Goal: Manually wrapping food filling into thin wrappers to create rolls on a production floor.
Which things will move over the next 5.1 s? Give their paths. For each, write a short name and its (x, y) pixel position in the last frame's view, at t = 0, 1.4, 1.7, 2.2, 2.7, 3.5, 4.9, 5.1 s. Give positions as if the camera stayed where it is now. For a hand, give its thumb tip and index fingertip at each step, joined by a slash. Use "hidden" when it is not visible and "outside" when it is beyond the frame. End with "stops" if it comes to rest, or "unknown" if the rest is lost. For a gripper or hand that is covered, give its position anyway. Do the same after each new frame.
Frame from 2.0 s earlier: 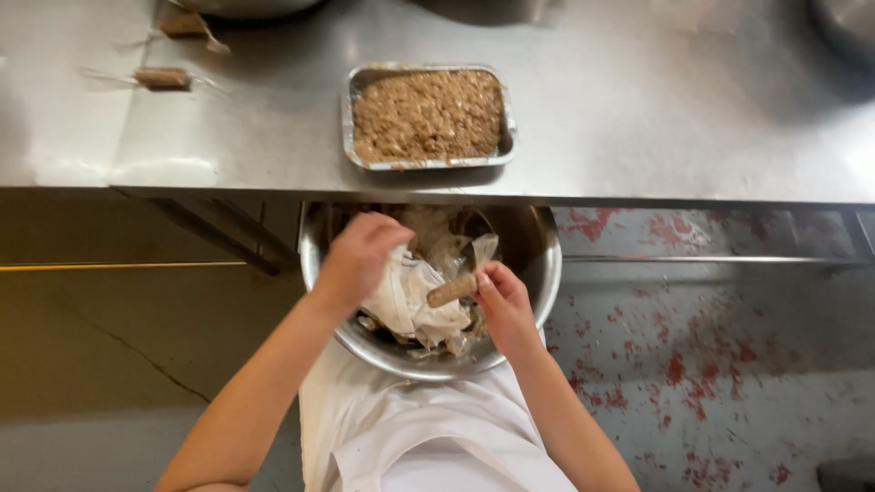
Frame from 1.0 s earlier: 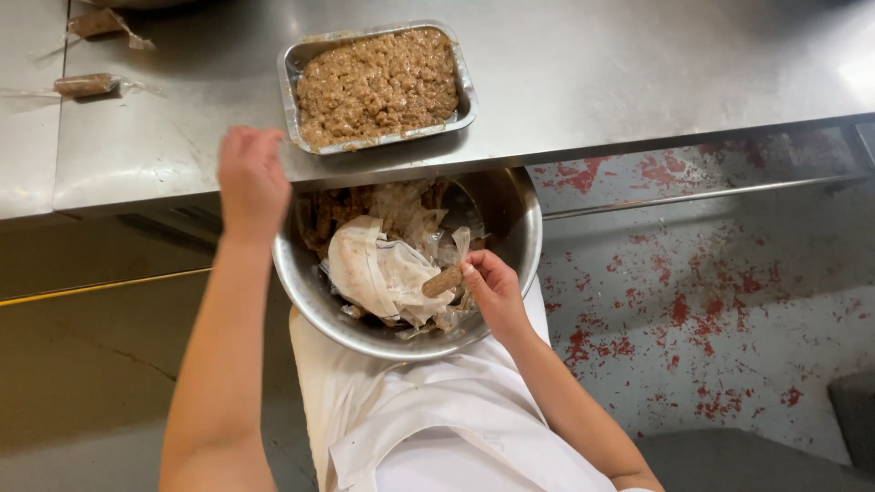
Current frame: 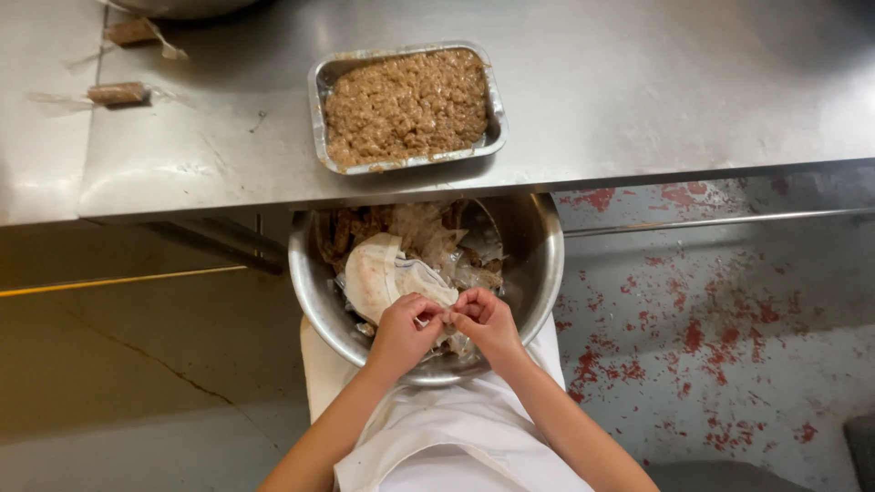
white cloth: (386, 277) (392, 309) (375, 314) stops
plastic-wrapped filling roll: (450, 332) hidden (438, 286) hidden hidden hidden hidden hidden
plastic-wrapped filling roll: hidden hidden hidden hidden (454, 333) hidden (418, 283) (428, 355)
left hand: (444, 321)/(445, 315) (374, 294)/(382, 302) (440, 305)/(434, 264) (450, 290)/(453, 252) (422, 219)/(434, 239) (446, 307)/(460, 281) (433, 300)/(445, 321) (420, 319)/(423, 340)
right hand: (449, 318)/(456, 306) (411, 332)/(404, 336) (457, 279)/(449, 267) (467, 286)/(461, 282) (458, 293)/(449, 296) (451, 308)/(443, 315) (452, 276)/(452, 285) (432, 320)/(436, 340)

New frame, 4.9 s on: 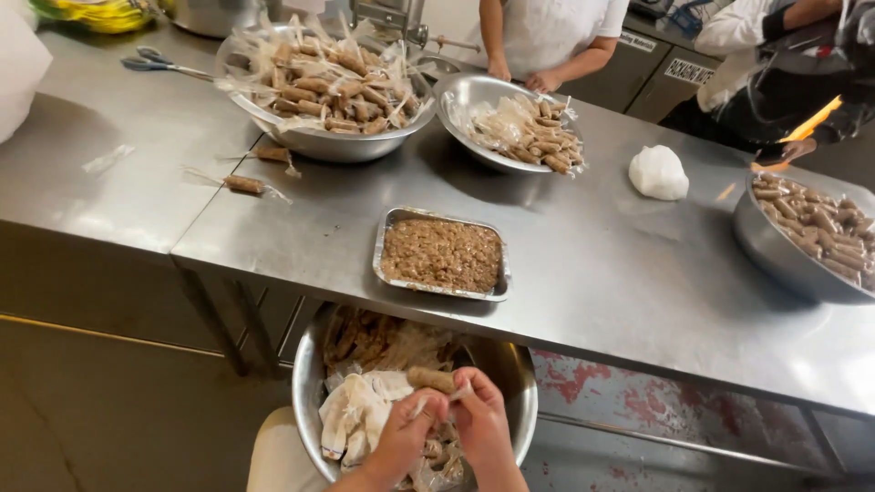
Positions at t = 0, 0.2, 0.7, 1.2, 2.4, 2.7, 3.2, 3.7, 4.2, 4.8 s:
white cloth: (358, 410) (358, 410) (358, 410) (358, 410) (358, 410) (358, 410) (358, 410) (358, 410) (358, 410) (394, 425)
plastic-wrapped filling roll: (431, 380) (427, 443) (390, 436) (458, 384) (456, 399) (441, 409) (417, 451) (408, 463) (427, 454) (378, 397)
left hand: (440, 397)/(444, 422) (424, 413)/(421, 434) (360, 281)/(358, 270) (347, 299)/(348, 297) (347, 257)/(351, 253) (442, 405)/(448, 391) (417, 425)/(412, 425) (405, 450)/(406, 447) (410, 395)/(414, 383) (386, 409)/(392, 406)
right hand: (460, 382)/(458, 390) (445, 404)/(442, 425) (399, 410)/(396, 420) (485, 373)/(480, 376) (467, 394)/(463, 392) (443, 402)/(435, 399) (420, 427)/(430, 425) (411, 447)/(413, 433) (429, 426)/(418, 429) (403, 435)/(395, 438)

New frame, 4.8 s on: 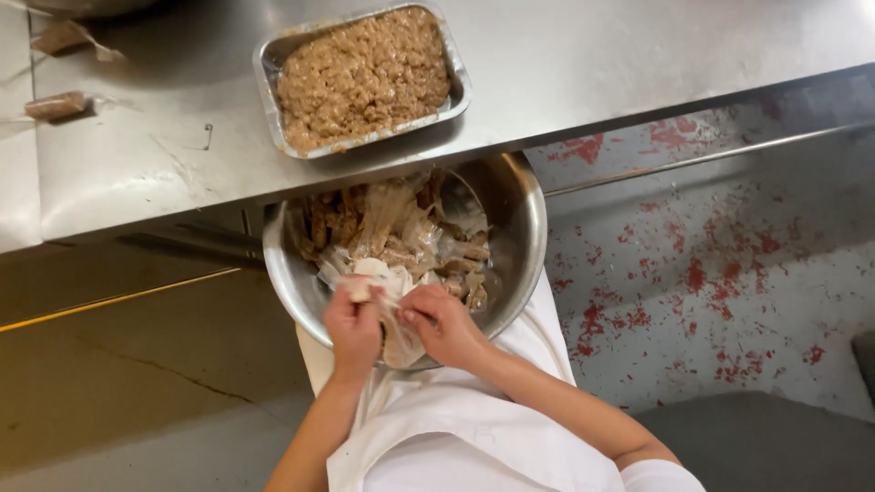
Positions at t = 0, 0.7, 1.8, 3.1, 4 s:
white cloth: (390, 309) (362, 333) stops
plastic-wrapped filling roll: (361, 290) (176, 11) hidden hidden hidden
plastic-wrapped filling roll: hidden hidden (421, 311) (431, 267) (446, 263)
left hand: (376, 296)/(380, 292) (265, 155)/(228, 91) (391, 240)/(404, 263) (249, 207)/(249, 209) (265, 171)/(262, 162)
right hand: (404, 312)/(397, 318) (459, 263)/(462, 248) (424, 295)/(412, 297) (447, 241)/(438, 245) (446, 257)/(438, 269)

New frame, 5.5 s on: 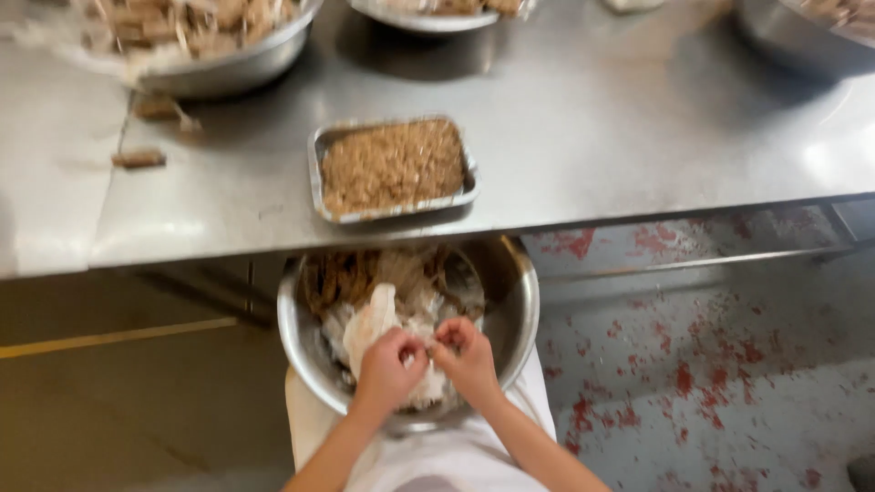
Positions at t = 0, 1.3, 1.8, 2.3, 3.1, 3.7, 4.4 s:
white cloth: (375, 331) (411, 370) (362, 345) stops
plastic-wrapped filling roll: (432, 355) hidden (416, 327) hidden hidden hidden hidden
plastic-wrapped filling roll: hidden hidden hidden hidden (461, 335) (442, 374) hidden
left hand: (424, 355)/(423, 355) (411, 347)/(419, 346) (414, 332)/(399, 289) (399, 286)/(402, 260) (454, 342)/(460, 330) (422, 290)/(434, 307) (430, 348)/(440, 327)
right hand: (434, 348)/(436, 337) (423, 355)/(424, 365) (429, 320)/(417, 311) (470, 338)/(476, 331) (473, 340)/(469, 293) (442, 333)/(431, 344) (433, 337)/(428, 346)

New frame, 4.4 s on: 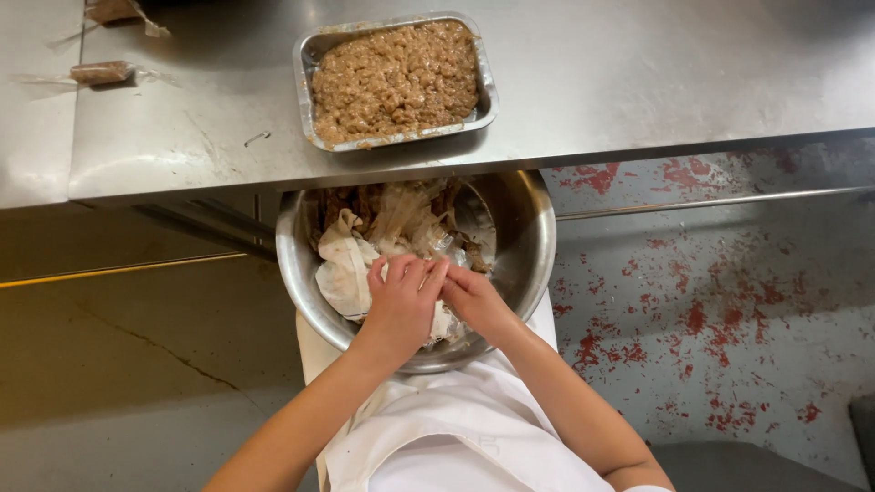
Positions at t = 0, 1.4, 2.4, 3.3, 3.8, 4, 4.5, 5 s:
plastic-wrapped filling roll: hidden (490, 286) (420, 322) (447, 324) (428, 364) (445, 304) (435, 338) (436, 335)
left hand: (431, 290)/(442, 267) (313, 224)/(341, 164) (414, 291)/(426, 299) (432, 314)/(428, 311) (418, 323)/(422, 327) (401, 318)/(411, 302) (418, 324)/(428, 321) (422, 325)/(420, 330)
right hand: (435, 278)/(429, 286) (500, 296)/(496, 296) (432, 308)/(432, 303) (446, 302)/(446, 296) (438, 329)/(439, 320) (450, 303)/(453, 297) (436, 323)/(429, 321) (438, 320)/(432, 313)

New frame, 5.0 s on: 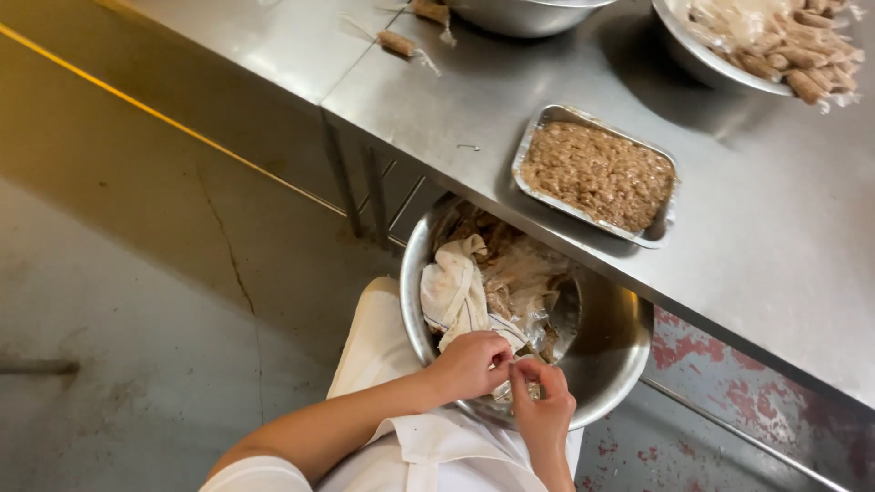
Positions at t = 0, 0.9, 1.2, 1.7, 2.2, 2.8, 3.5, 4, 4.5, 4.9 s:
white cloth: (459, 294) (499, 381) (496, 349) (485, 324) stops
left hand: (507, 366)/(502, 369) (529, 357)/(527, 362) (504, 309)/(512, 313) (532, 259)/(551, 263) (478, 103)/(463, 80) (474, 112)/(465, 98) (467, 110)/(464, 99) (462, 111)/(464, 103) stops
right hand: (518, 372)/(518, 363) (523, 372)/(521, 380) (519, 369)/(509, 365) (549, 372)/(552, 352) (538, 371)/(546, 355) (576, 365)/(588, 346) (748, 303)/(770, 291) (738, 310)/(760, 296) stops

